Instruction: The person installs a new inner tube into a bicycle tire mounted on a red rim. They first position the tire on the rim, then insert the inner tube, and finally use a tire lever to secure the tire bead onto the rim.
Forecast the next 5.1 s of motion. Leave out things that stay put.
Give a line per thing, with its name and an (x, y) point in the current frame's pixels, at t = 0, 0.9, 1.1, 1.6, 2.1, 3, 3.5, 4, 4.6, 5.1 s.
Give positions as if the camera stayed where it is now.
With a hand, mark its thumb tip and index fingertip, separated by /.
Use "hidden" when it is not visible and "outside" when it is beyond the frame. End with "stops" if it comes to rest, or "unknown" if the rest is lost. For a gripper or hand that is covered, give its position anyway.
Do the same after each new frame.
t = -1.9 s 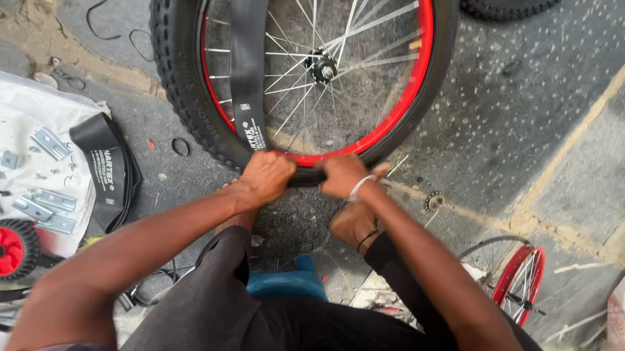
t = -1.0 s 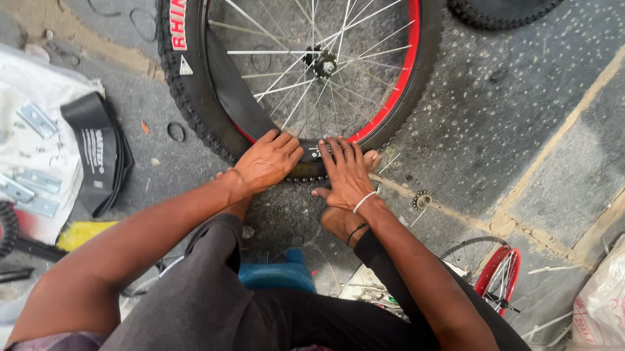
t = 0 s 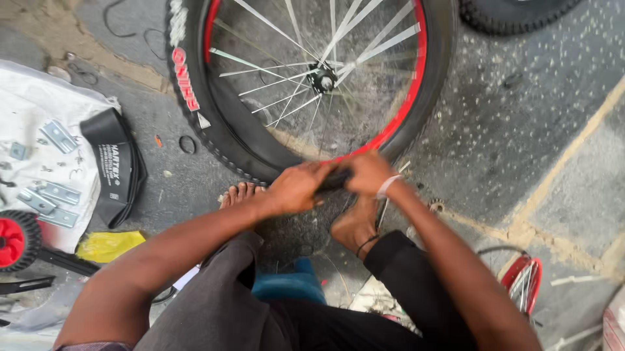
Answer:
red-rimmed bicycle wheel with black tire: (316, 70) (322, 69) (319, 68) (317, 65) (307, 79) (321, 54) (303, 56) (299, 59) (288, 55) (290, 66)
left hand: (313, 197)/(328, 166) (273, 177)/(270, 169) (267, 174)/(268, 165) (265, 181)/(268, 163) (254, 174)/(257, 165) (208, 113)/(201, 105) (205, 111)/(175, 79) (213, 122)/(199, 100) (166, 82)/(155, 59) (172, 12)/outside
right hand: (348, 179)/(336, 161) (317, 196)/(315, 174) (316, 188)/(316, 177) (316, 194)/(312, 176) (345, 190)/(341, 174) (458, 156)/(447, 160) (262, 136)/(255, 131) (253, 133)/(253, 113) (251, 124)/(253, 102) (245, 129)/(248, 108)

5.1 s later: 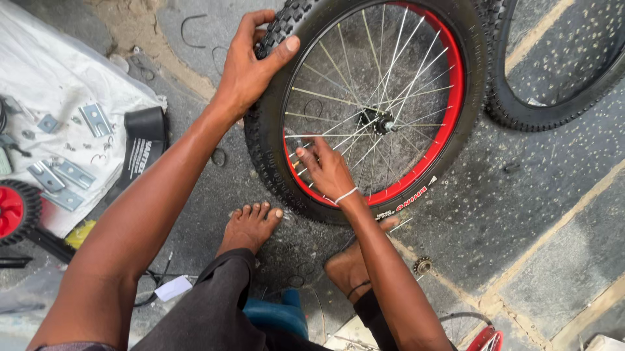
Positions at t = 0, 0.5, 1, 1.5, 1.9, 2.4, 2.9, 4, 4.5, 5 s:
red-rimmed bicycle wheel with black tire: (371, 111) (374, 113) (391, 112) (364, 98) (378, 103) (378, 114) (376, 112) (386, 106) (383, 108) (380, 108)
metal tire lever: hidden hidden hidden hidden (420, 225) (348, 197) (330, 208) (326, 182) (322, 178) (268, 207)
left hand: (294, 45)/(274, 16) (271, 99)/(258, 96) (302, 97)/(278, 69) (272, 93)/(248, 59) (283, 81)/(274, 72) (273, 116)/(270, 111) (276, 111)/(274, 103) (297, 137)/(276, 120) (292, 135)/(278, 120) (291, 98)/(261, 66)
right hand: (301, 152)/(306, 133) (316, 183)/(314, 167) (414, 240)/(417, 225) (390, 265)/(392, 263) (428, 250)/(433, 237) (362, 203)/(358, 197) (331, 214)/(331, 212) (344, 189)/(334, 183) (331, 183)/(322, 179) (290, 228)/(291, 209)

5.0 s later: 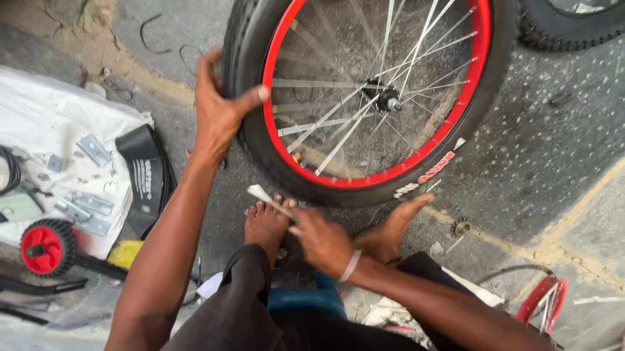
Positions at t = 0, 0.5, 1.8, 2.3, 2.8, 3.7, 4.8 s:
red-rimmed bicycle wheel with black tire: (377, 86) (384, 79) (383, 76) (389, 85) (382, 92) (381, 91) (376, 99)
metal tire lever: (277, 205) (332, 190) (336, 169) (325, 194) (311, 202) (315, 214) (332, 202)
left hand: (269, 97)/(232, 62) (284, 146)/(268, 126) (287, 150)/(279, 139) (287, 153)/(281, 141) (282, 137)/(263, 109) (281, 140)/(270, 117) (279, 139)/(266, 116)
right hand: (300, 227)/(299, 207) (335, 207)/(335, 204) (344, 184)/(333, 179) (331, 209)/(328, 208) (323, 234)/(327, 219) (300, 228)/(303, 230) (332, 213)/(334, 207)

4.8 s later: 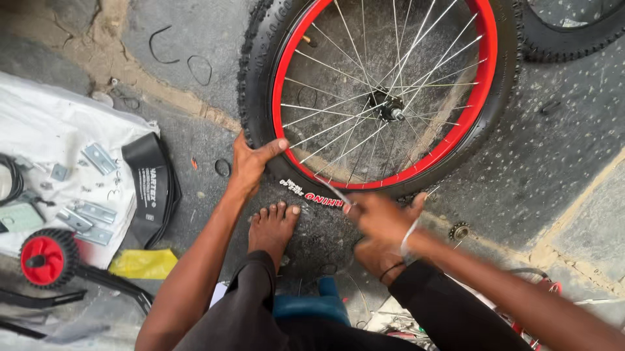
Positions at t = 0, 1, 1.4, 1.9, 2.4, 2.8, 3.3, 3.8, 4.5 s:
red-rimmed bicycle wheel with black tire: (385, 92) (391, 88) (392, 86) (398, 84) (395, 86) (397, 86) (394, 83) (397, 75) (397, 87)
metal tire lever: (339, 194) (355, 184) (322, 201) (308, 211) (344, 137) (316, 111) (308, 104) (355, 143) (367, 159)
left hand: (289, 131)/(274, 109) (287, 137)/(275, 119) (287, 136)/(274, 116) (284, 137)/(266, 114) (281, 111)/(267, 85) (285, 114)/(255, 97) (284, 102)/(265, 101) (301, 139)/(244, 82) (297, 93)/(263, 71)
right hand: (339, 205)/(341, 199) (353, 183)/(352, 193) (321, 214)/(321, 221) (315, 226)/(319, 223) (338, 142)/(338, 132) (297, 128)/(296, 114) (301, 119)/(306, 119) (344, 146)/(349, 141) (371, 184)/(372, 166)

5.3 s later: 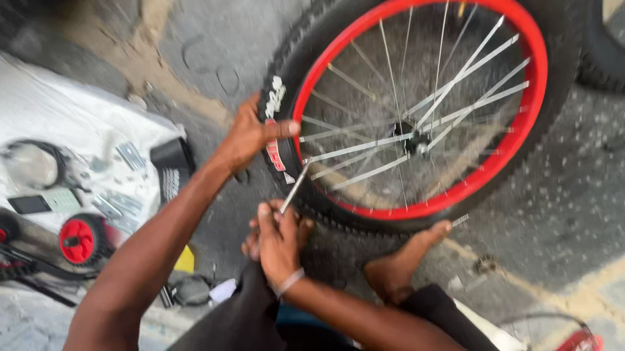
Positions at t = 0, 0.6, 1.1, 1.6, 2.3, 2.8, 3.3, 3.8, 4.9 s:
red-rimmed bicycle wheel with black tire: (416, 117) (411, 112) (417, 112) (409, 105) (409, 112) (405, 111) (419, 113) (416, 110) (421, 114)
metal tire lever: (293, 193) (337, 178) (304, 192) (325, 185) (290, 204) (314, 257) (343, 187) (301, 194) (322, 211)
left hand: (299, 126)/(289, 93) (300, 144)/(284, 125) (298, 151)/(291, 129) (297, 136)/(268, 113) (295, 160)/(288, 144) (296, 136)/(282, 108) (309, 151)/(298, 139) (299, 156)/(294, 139) (308, 169)/(299, 149)
right hand: (261, 205)/(263, 204) (342, 184)/(330, 190) (295, 204)/(297, 214) (326, 220)/(333, 197) (273, 224)/(274, 223) (330, 280)/(330, 264) (356, 206)/(350, 189) (300, 218)/(299, 224) (320, 227)/(323, 240)

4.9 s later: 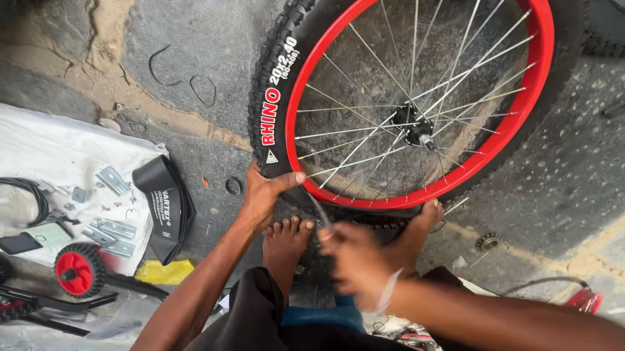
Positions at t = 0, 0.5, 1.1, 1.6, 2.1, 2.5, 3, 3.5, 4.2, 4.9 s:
red-rimmed bicycle wheel with black tire: (416, 105) (412, 96) (417, 97) (416, 97) (416, 92) (415, 91) (431, 89) (422, 94) (418, 116) (417, 109)
metal tire lever: (321, 214) (362, 205) (357, 208) (337, 245) (406, 211) (398, 202) (346, 263) (474, 233) (472, 308) (472, 308)
left hand: (302, 175)/(290, 154) (310, 181)/(301, 166) (314, 180)/(307, 167) (313, 186)/(308, 172) (314, 183)/(307, 168) (312, 179)/(306, 167) (293, 106)/(235, 58) (307, 158)/(277, 130) (299, 159)/(266, 123) (301, 155)/(274, 144)
right hand: (321, 231)/(325, 242) (387, 236)/(372, 208) (361, 216)/(361, 223) (365, 252)/(354, 240) (427, 224)/(409, 204) (415, 205)/(408, 198) (375, 273)/(370, 258) (485, 216)/(505, 205) (319, 168)/(317, 153) (316, 165)/(318, 155)

